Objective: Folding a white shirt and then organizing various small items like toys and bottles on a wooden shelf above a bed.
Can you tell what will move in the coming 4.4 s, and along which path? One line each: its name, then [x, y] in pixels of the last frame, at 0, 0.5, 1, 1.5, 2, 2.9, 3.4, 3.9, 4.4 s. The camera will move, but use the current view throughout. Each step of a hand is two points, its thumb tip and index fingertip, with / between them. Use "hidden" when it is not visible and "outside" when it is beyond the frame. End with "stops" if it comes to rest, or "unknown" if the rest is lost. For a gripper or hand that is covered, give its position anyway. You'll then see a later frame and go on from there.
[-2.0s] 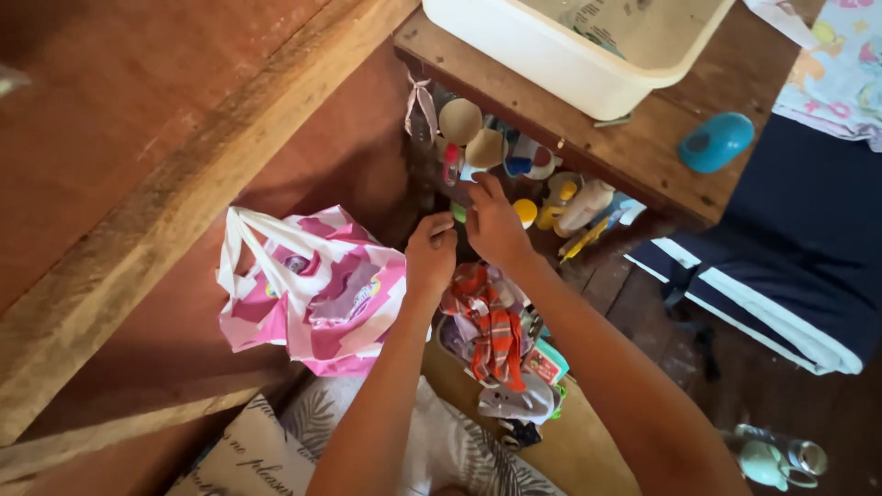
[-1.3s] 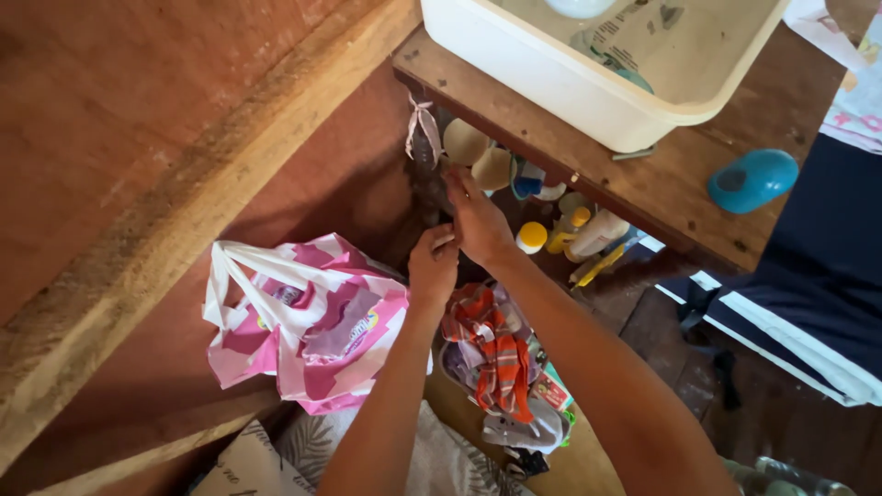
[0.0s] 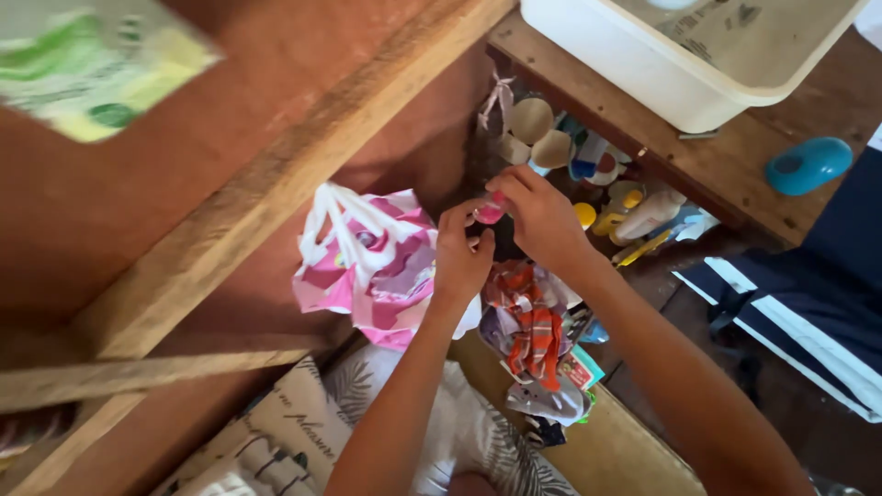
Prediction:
small pink bottle with red cap: [491, 208] [361, 312] outside outside outside outside outside stops
left hand: [489, 232]/[481, 201] [416, 287]/[391, 240] [294, 369]/[255, 319] [130, 394]/[102, 359] [136, 389]/[103, 357] [147, 377]/[129, 349] [158, 378]/[142, 349] [171, 375]/[166, 358] [216, 371]/[213, 347]
right hand: [509, 203]/[494, 185] [421, 262]/[394, 248] [184, 389]/[158, 368] outside outside [78, 364]/[64, 352] [151, 345]/[146, 339] [168, 354]/[166, 342] [210, 351]/[201, 344]

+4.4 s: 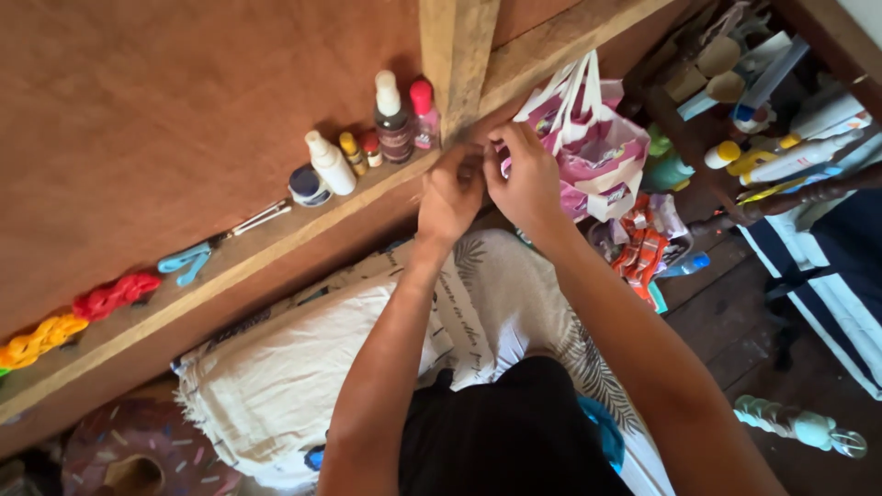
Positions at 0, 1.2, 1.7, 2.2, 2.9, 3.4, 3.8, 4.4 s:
left hand: [478, 165]/[482, 148] [547, 225]/[551, 213] [517, 336]/[524, 324] [474, 376]/[481, 365] [501, 385]/[510, 374] [543, 399]/[551, 386] [585, 413]/[594, 401] [728, 474]/[730, 451]
right hand: [489, 146]/[494, 136] [560, 240]/[562, 226] [525, 348]/[529, 337] [477, 394]/[482, 382] [503, 410]/[510, 399] [548, 421]/[553, 408] [598, 440]/[602, 423] outside/[755, 489]

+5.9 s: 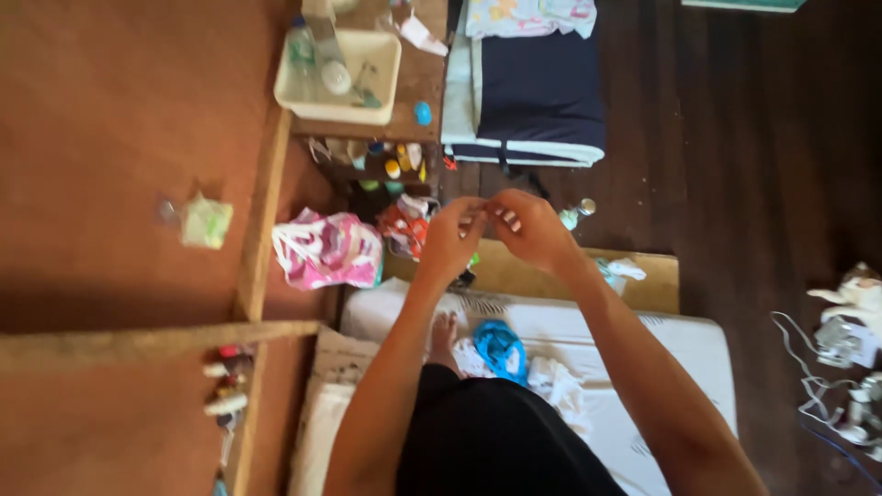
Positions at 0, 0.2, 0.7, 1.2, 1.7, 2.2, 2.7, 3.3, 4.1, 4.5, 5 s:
clear water bottle with blue cap: [300, 55] [300, 55] [300, 55] [300, 55] [300, 55] [300, 55] [300, 55] [300, 55] [300, 55] outside outside
left hand: [484, 215]/[484, 204] [485, 204]/[485, 195] [478, 189]/[479, 182] [490, 185]/[489, 179] [539, 135]/[537, 128] [623, 70]/[616, 65] [661, 36]/[651, 32] outside outside outside outside
right hand: [491, 216]/[489, 209] [496, 209]/[491, 201] [489, 192]/[487, 183] [501, 186]/[499, 177] [552, 135]/[547, 127] [643, 62]/[640, 54] [684, 25]/[679, 17] outside outside outside outside

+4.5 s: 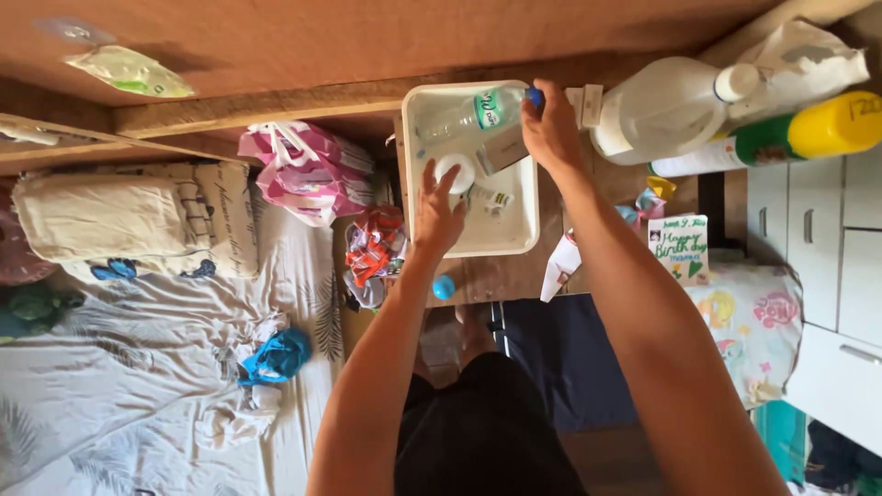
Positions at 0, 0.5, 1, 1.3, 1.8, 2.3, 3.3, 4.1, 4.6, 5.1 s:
clear water bottle with blue cap: [477, 113] [465, 111] [478, 93] [458, 104] [421, 109] [437, 122] stops
small gray cardboard box: [503, 149] [503, 149] [503, 149] [503, 149] hidden hidden [471, 122] [481, 135] stops
white round-topped baby bottle: [456, 171] [456, 171] [456, 171] [456, 171] [456, 171] [456, 171] [456, 171] [480, 195] [512, 166] [502, 139]
left hand: [462, 206]/[458, 166] [459, 198]/[454, 155] [463, 200]/[455, 158] [462, 201]/[452, 158] [462, 199]/[453, 156] [450, 182]/[454, 145] [454, 186]/[453, 152] [460, 212]/[460, 179] [470, 221]/[470, 182] [466, 222]/[468, 181]
right hand: [523, 101]/[536, 82] [512, 89]/[516, 70] [505, 81]/[501, 58] [475, 103]/[459, 85] [426, 114]/[412, 82] [453, 141]/[476, 75] [478, 146]/[480, 96] [474, 216]/[488, 172] [497, 181]/[529, 139] [503, 176]/[522, 138]

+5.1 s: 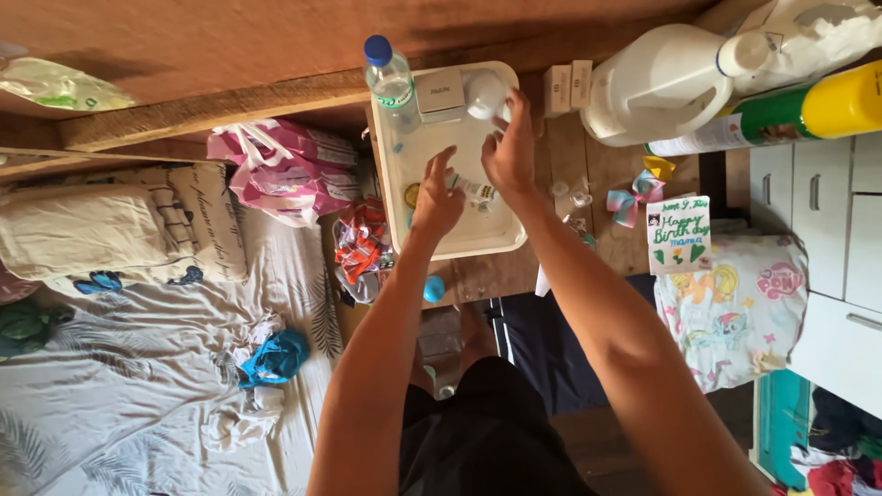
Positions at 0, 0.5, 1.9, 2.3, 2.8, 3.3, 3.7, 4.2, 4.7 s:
white round-topped baby bottle: [485, 95] [520, 97] stops
clear packet with green label: [474, 192] [465, 180] [488, 197] [482, 193] [478, 191] [495, 145] [494, 143] [487, 146] [494, 154]
left hand: [455, 192]/[453, 146] [437, 214]/[441, 202] [458, 192]/[461, 171] [464, 192]/[463, 192] [446, 184]/[451, 178] [467, 186]/[453, 147] [469, 193]/[476, 169] [463, 195]/[470, 171] [459, 213]/[467, 183]
right hand: [490, 138]/[507, 91] [471, 210]/[473, 171] [494, 207]/[493, 191] [506, 194]/[490, 208] [485, 212]/[500, 165] [502, 172]/[516, 145] [491, 192]/[489, 169] [488, 198]/[488, 180] [489, 192]/[495, 163]

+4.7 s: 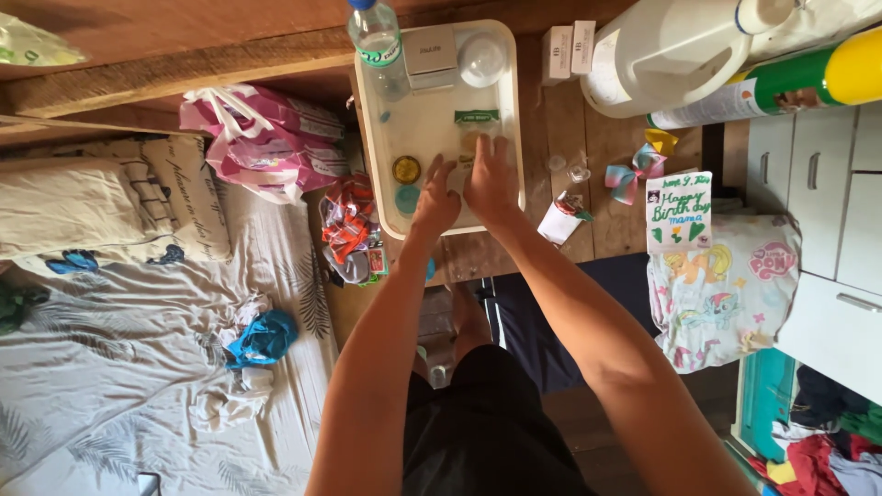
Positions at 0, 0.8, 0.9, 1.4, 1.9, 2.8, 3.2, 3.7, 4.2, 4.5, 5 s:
clear packet with green label: [477, 130] [467, 143] [469, 148] [496, 127] [512, 121] [498, 120] [487, 110] stops
round teal lid: [407, 198] [407, 198] [407, 198] [407, 198] [407, 198] [407, 198] hidden hidden hidden hidden [438, 157]
clear plastic cap with blue mark: [384, 117] [384, 117] [384, 117] [384, 117] [384, 117] [384, 117] [384, 117] [384, 117] [411, 131] [444, 152] [454, 149]
left hand: [447, 192]/[452, 161] [453, 167]/[454, 138] [449, 165]/[461, 139] [465, 165]/[489, 151] [473, 172]/[496, 135] [465, 172]/[493, 151] [425, 178]/[431, 168] [435, 188]/[429, 157] [441, 201]/[427, 165] [439, 198]/[429, 169] [428, 159]/[430, 147]
right hand: [475, 169]/[479, 139] [464, 175]/[464, 166] [469, 174]/[470, 159] [495, 137]/[507, 115] [511, 154]/[535, 113] [503, 153]/[512, 129] [457, 146]/[458, 132] [428, 143]/[432, 110] [425, 157]/[414, 125] [439, 157]/[446, 127] [450, 155]/[464, 119]

